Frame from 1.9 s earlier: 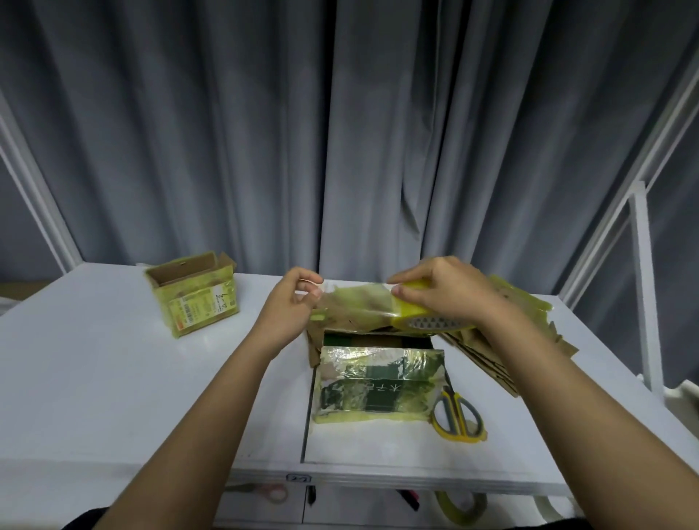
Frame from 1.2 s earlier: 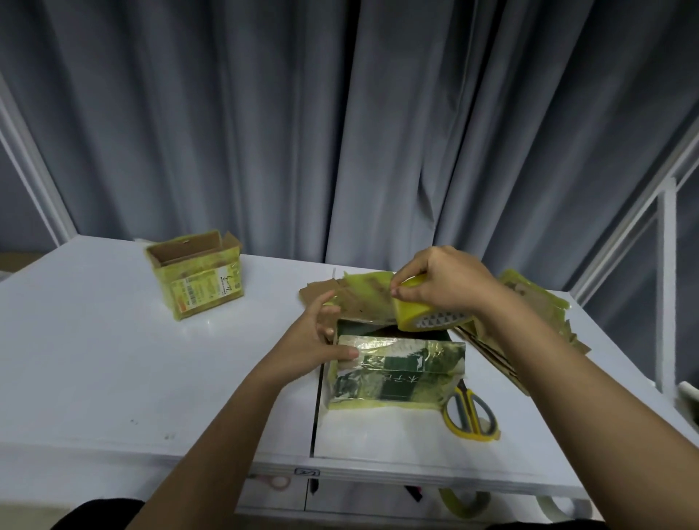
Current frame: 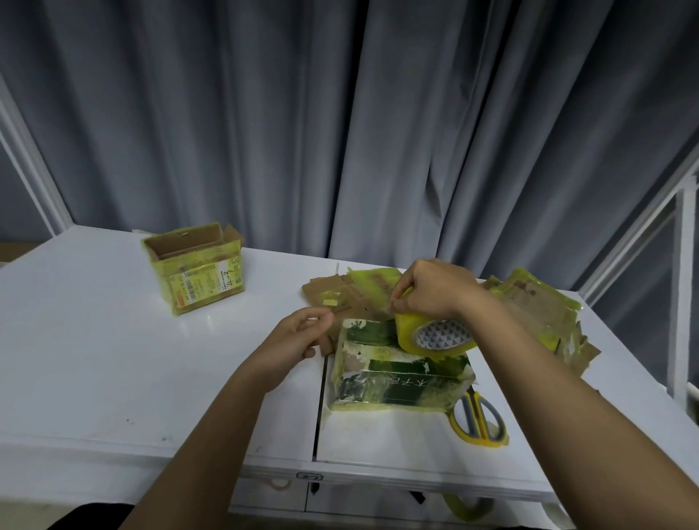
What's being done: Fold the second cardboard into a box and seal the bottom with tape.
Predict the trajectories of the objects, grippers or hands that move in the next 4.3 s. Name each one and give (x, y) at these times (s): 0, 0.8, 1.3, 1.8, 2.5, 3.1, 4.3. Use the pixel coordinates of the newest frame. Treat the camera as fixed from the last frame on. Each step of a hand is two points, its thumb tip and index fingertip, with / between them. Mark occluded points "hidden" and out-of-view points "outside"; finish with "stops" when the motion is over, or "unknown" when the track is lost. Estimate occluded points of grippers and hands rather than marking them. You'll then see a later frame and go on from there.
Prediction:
yellow tape roll: (435, 330) (421, 335) (426, 328) (427, 325) (478, 330) (518, 360) (504, 380)
left hand: (331, 317)/(334, 313) (334, 340)/(338, 335) (323, 362)/(323, 344) (380, 323)/(342, 288) (397, 383)/(381, 310) (397, 383)/(382, 319) (455, 382)/(433, 335)
right hand: (387, 300)/(385, 303) (368, 305)/(382, 298) (382, 295)/(391, 288) (400, 281)/(392, 281) (456, 289)/(465, 306) (464, 325)/(508, 337) (456, 343)/(488, 348)

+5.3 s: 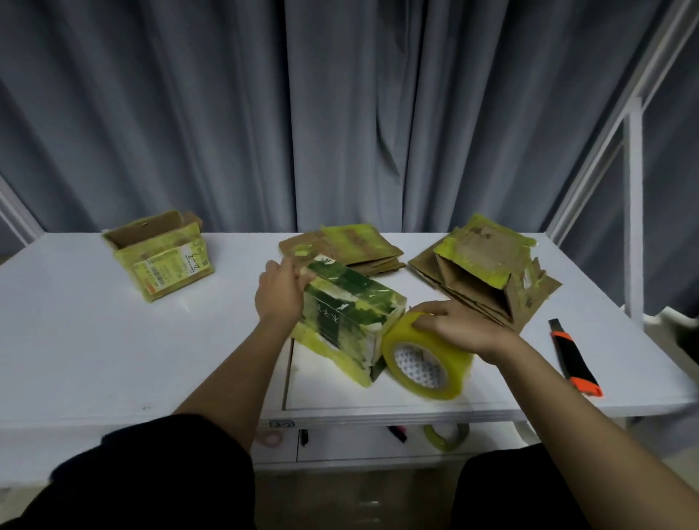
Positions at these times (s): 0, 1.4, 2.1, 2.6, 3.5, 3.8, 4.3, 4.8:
green printed cardboard box: (345, 317) (314, 303) (311, 300) (312, 298) stops
yellow tape roll: (426, 356) (281, 392) (276, 388) (269, 407) stops
yellow-handled scissors: (431, 347) (431, 347) (431, 347) (431, 347) (429, 342) (412, 320) (356, 365) (328, 347)
left hand: (309, 270)/(293, 276) (291, 343)/(280, 368) (281, 336)/(284, 338) (281, 338)/(281, 346) (297, 339)/(299, 316) (294, 338)/(289, 316) (285, 344)/(289, 318) (285, 347)/(287, 319)
right hand: (413, 317)/(401, 317) (302, 313)/(286, 298) (311, 337)/(282, 296) (308, 326)/(284, 281) (430, 344)/(455, 345) (421, 336)/(424, 329) (343, 365)/(365, 366) (316, 352)/(331, 354)

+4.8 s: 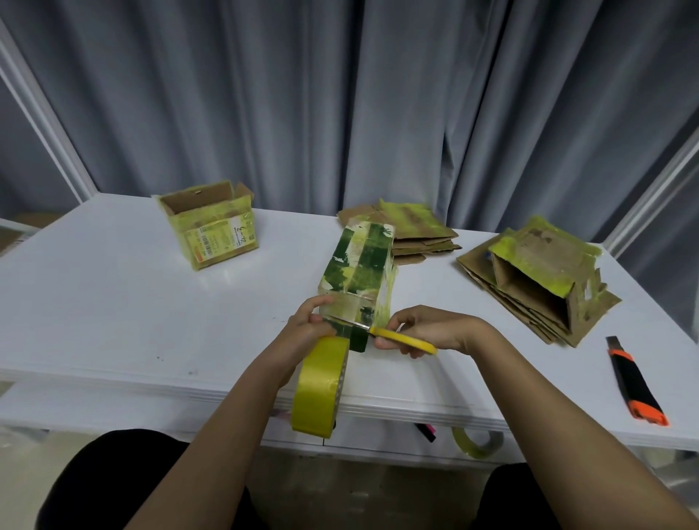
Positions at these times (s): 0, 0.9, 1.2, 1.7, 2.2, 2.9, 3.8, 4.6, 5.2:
yellow tape roll: (321, 386) (320, 385) (320, 389) (310, 410) (245, 327) (271, 335) stops
yellow-handled scissors: (388, 334) (404, 339) (431, 356) stops
left hand: (335, 330)/(339, 302) (343, 326)/(339, 294) (336, 327)/(333, 289) (323, 342)/(318, 301) (252, 312)/(281, 280) (296, 342)/(326, 308) (284, 292)/(299, 265) (339, 296)/(362, 261) (345, 293)/(362, 258)
right hand: (371, 338)/(382, 342) (383, 346)/(401, 341) (416, 358)/(439, 363) (382, 338)/(386, 351) (270, 321)/(292, 325) (376, 295)/(376, 297) (373, 304)/(372, 271) (348, 284)/(350, 260) (354, 300)/(354, 236)

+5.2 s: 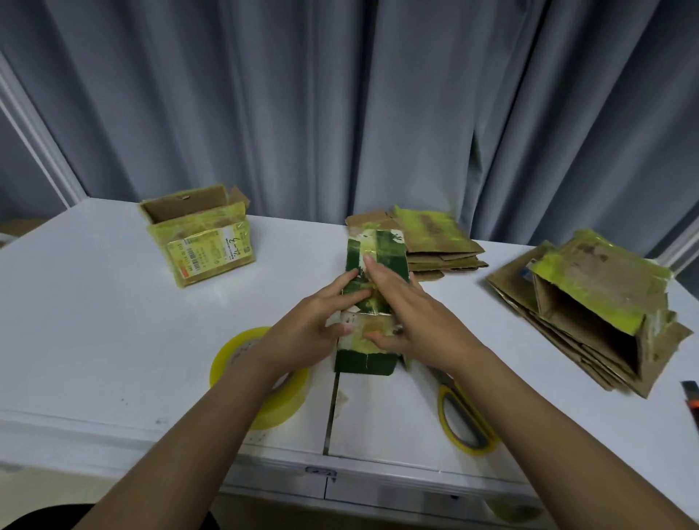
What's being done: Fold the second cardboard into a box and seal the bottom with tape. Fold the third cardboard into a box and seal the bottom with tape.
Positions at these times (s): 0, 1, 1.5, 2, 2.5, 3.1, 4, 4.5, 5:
green printed cardboard box: (372, 297) (381, 309) (378, 309) (396, 252) (334, 238) (325, 227) (262, 226) stops
yellow-taped box with white label: (200, 234) (200, 234) (200, 234) (200, 234) (200, 234) (200, 234) (159, 216) stops
brown cardboard box with yellow tape strips: (421, 232) (421, 232) (421, 232) (421, 232) (421, 232) (421, 232) (421, 232) (417, 238) (420, 280)
left hand: (352, 325)/(374, 282) (352, 305)/(341, 273) (341, 297)/(327, 259) (305, 228)/(340, 265) (268, 273)/(271, 233) (239, 248)/(248, 215) (155, 224)/(153, 188) (320, 237)/(323, 209) (373, 271)/(365, 266)
right hand: (364, 335)/(365, 256) (386, 283)/(359, 267) (420, 263)/(414, 253) (456, 233)/(470, 204) (380, 261)/(389, 254) (355, 224)/(364, 229) (272, 218)/(313, 213) (400, 261)/(405, 244) (432, 349)/(439, 295)

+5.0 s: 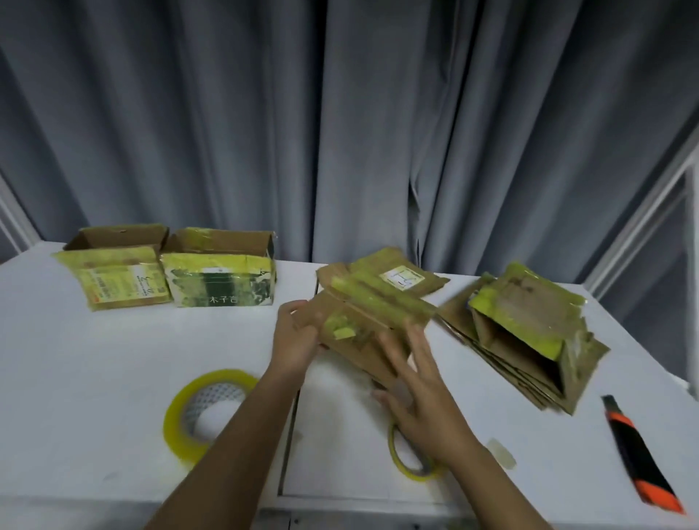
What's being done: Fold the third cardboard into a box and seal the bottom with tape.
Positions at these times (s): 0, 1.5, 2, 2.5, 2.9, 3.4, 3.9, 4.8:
brown cardboard box with yellow tape strips: (366, 320) (361, 374) (365, 357) (361, 368) stops
left hand: (324, 313)/(317, 308) (338, 357)/(293, 321) (297, 330)/(305, 349) (313, 329)/(301, 327) (329, 351)/(303, 300) (313, 299)/(314, 294) (306, 289)/(295, 310) (303, 296)/(307, 271)
right hand: (377, 385)/(381, 334) (422, 384)/(417, 375) (422, 316)/(437, 286) (407, 373)/(426, 338) (412, 370)/(420, 333) (410, 362)/(415, 337) (416, 361)/(417, 364) (419, 363)/(407, 343)

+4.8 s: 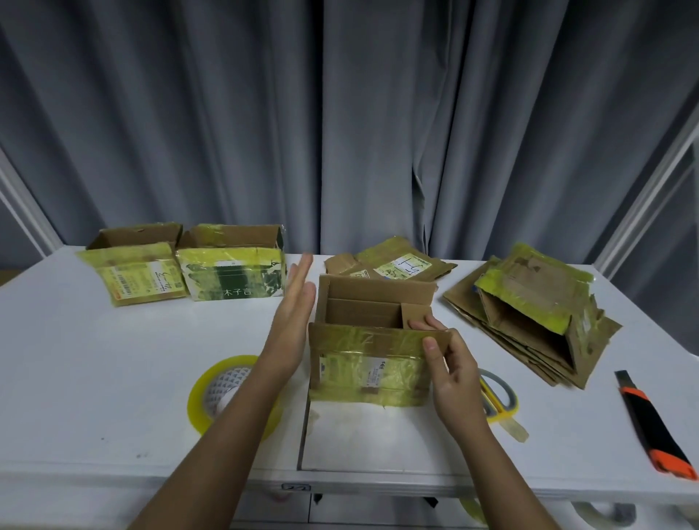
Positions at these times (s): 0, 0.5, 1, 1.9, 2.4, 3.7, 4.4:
yellow tape roll: (232, 397) (232, 397) (232, 397) (232, 397) (232, 397) (222, 410) (256, 477)
brown cardboard box with yellow tape strips: (372, 342) (370, 348) (371, 353) (370, 353) (366, 351) (383, 354) (383, 354)
left hand: (313, 276)/(315, 254) (335, 320)/(326, 300) (333, 318)/(333, 279) (324, 302)/(316, 289) (327, 302)/(311, 287) (246, 430)/(234, 381) (274, 457)/(239, 403)
right hand: (426, 337)/(414, 320) (419, 334)/(433, 311) (413, 330)/(413, 331) (409, 305)/(408, 287) (410, 307)/(412, 292) (266, 415)/(275, 378) (250, 389)/(244, 403)

